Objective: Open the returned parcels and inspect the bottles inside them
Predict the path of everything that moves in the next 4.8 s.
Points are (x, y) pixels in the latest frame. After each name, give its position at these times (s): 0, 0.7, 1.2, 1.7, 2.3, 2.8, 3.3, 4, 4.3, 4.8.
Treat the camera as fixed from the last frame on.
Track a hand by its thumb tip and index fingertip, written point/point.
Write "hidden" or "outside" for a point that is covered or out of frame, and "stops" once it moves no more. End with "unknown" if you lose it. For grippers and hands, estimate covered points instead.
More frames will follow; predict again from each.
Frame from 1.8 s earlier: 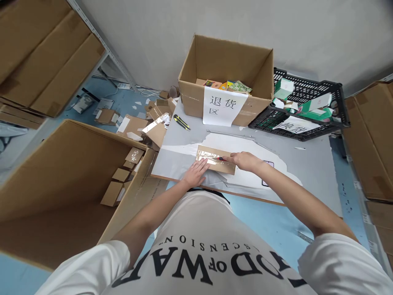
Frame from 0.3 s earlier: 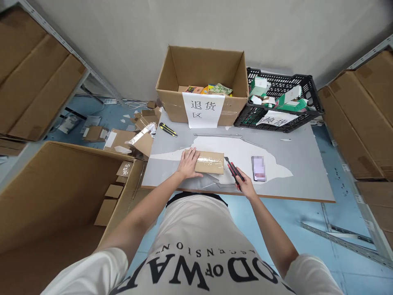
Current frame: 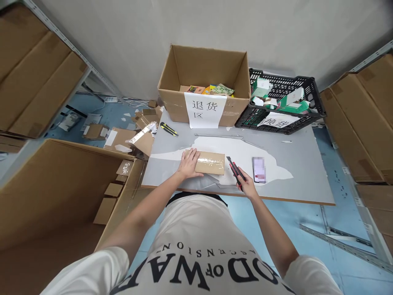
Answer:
red and black utility knife: (236, 171) (235, 174) (235, 186) (244, 182) (227, 175) (228, 145) (218, 142) (230, 166) (222, 182) (224, 177)
left hand: (203, 176)/(200, 153) (203, 175)/(200, 153) (202, 175)/(200, 153) (198, 164)/(196, 151) (189, 152)/(190, 151) (191, 170)/(191, 167) (197, 180)/(195, 176) (194, 167)/(192, 164) (203, 142)/(203, 137) (198, 144)/(200, 143)
right hand: (237, 175)/(239, 167) (236, 177)/(234, 169) (236, 188)/(234, 179) (245, 186)/(243, 184) (228, 176)/(227, 175) (228, 145)/(229, 147) (217, 141)/(218, 142) (230, 169)/(230, 167) (223, 184)/(223, 183) (225, 178)/(224, 176)

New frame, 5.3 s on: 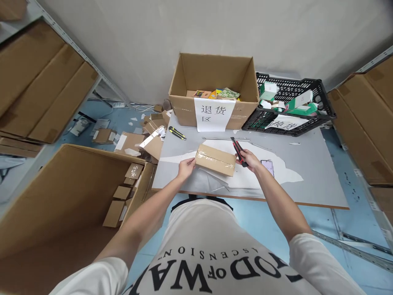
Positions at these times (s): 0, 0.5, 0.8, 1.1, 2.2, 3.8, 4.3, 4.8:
red and black utility knife: (239, 152) (235, 149) (248, 160) (249, 170) (246, 169) (244, 182) (243, 195) (243, 183)
left hand: (197, 160)/(196, 158) (195, 166)/(194, 164) (195, 165)/(195, 154) (208, 169)/(208, 150) (213, 173)/(210, 150) (213, 175)/(211, 153) (214, 172)/(211, 151) (209, 174)/(209, 158)
right hand: (239, 152)/(239, 152) (236, 151)/(235, 151) (245, 164)/(244, 162) (245, 174)/(243, 172) (244, 174)/(241, 172) (246, 188)/(242, 185) (245, 200)/(242, 196) unknown

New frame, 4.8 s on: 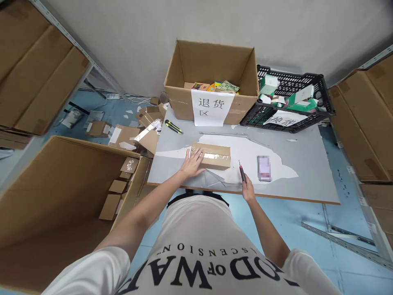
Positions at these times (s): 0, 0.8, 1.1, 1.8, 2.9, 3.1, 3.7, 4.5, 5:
red and black utility knife: (239, 180) (239, 165) (238, 165) (230, 165) stops
left hand: (206, 170)/(206, 153) (205, 178)/(206, 161) (206, 178)/(206, 160) (206, 181)/(207, 161) unknown

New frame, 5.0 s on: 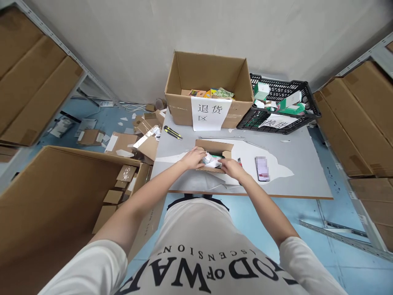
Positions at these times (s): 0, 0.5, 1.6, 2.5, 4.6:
crumpled white paper: (211, 161) (211, 161) (211, 161) (204, 162) (152, 133)
left hand: (204, 165)/(207, 157) (203, 164)/(205, 157) (197, 176)/(190, 152) (197, 172)/(191, 155) (160, 135)/(157, 132)
right hand: (223, 168)/(217, 163) (221, 163)/(219, 160) (222, 177)/(234, 156) (213, 166)/(205, 159) (216, 165)/(213, 155)

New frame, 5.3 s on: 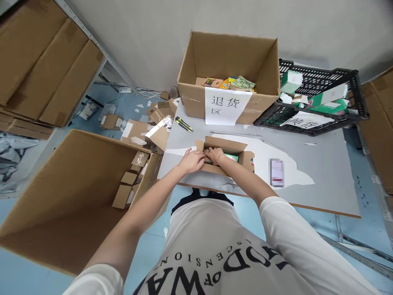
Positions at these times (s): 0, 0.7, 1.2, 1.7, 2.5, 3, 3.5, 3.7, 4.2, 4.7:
small brown cardboard parcel: (223, 157) (224, 158) (221, 159) (219, 138) stops
green and white bottle carton: (226, 157) (228, 157) (230, 154) (265, 157) (224, 171) (226, 173) (224, 172) stops
left hand: (205, 161)/(208, 159) (202, 164)/(207, 165) (203, 163)/(208, 166) (199, 147)/(207, 148) (215, 183)/(217, 165) (227, 183)/(227, 167) stops
right hand: (213, 165)/(206, 154) (219, 164)/(211, 153) (232, 163)/(229, 150) (265, 174)/(292, 158) (228, 181)/(229, 171) (230, 185)/(232, 172) (224, 177)/(229, 173) (222, 177)/(229, 169) (225, 178)/(228, 169) (225, 177)/(228, 169)

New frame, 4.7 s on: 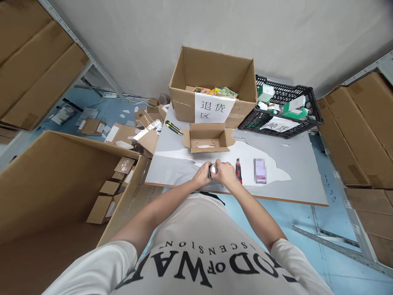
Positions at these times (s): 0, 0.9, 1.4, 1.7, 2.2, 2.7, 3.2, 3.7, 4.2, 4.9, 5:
green and white bottle carton: (212, 171) (204, 166) stops
pink bottle with silver lid: (214, 169) (217, 162) (229, 163) (231, 168) (225, 169) (227, 173) (232, 169) (233, 171) (232, 168) (222, 164) (222, 165)
left hand: (215, 179)/(213, 164) (208, 174)/(205, 158) (203, 181)/(194, 157) (218, 183)/(223, 167) (217, 176)/(226, 174) (217, 174)/(231, 182) (230, 192)/(223, 172) (220, 189)/(227, 176) (228, 191)/(221, 168) (207, 176)/(224, 175) (206, 175)/(224, 175)
right hand: (215, 173)/(217, 166) (225, 167)/(225, 156) (239, 166)/(238, 155) (246, 151)/(244, 142) (251, 153)/(238, 150) (247, 156)/(236, 148) (246, 151)/(241, 146) (255, 153)/(242, 143) (247, 149)/(244, 144) (254, 149)/(250, 138) (252, 151)/(247, 140)

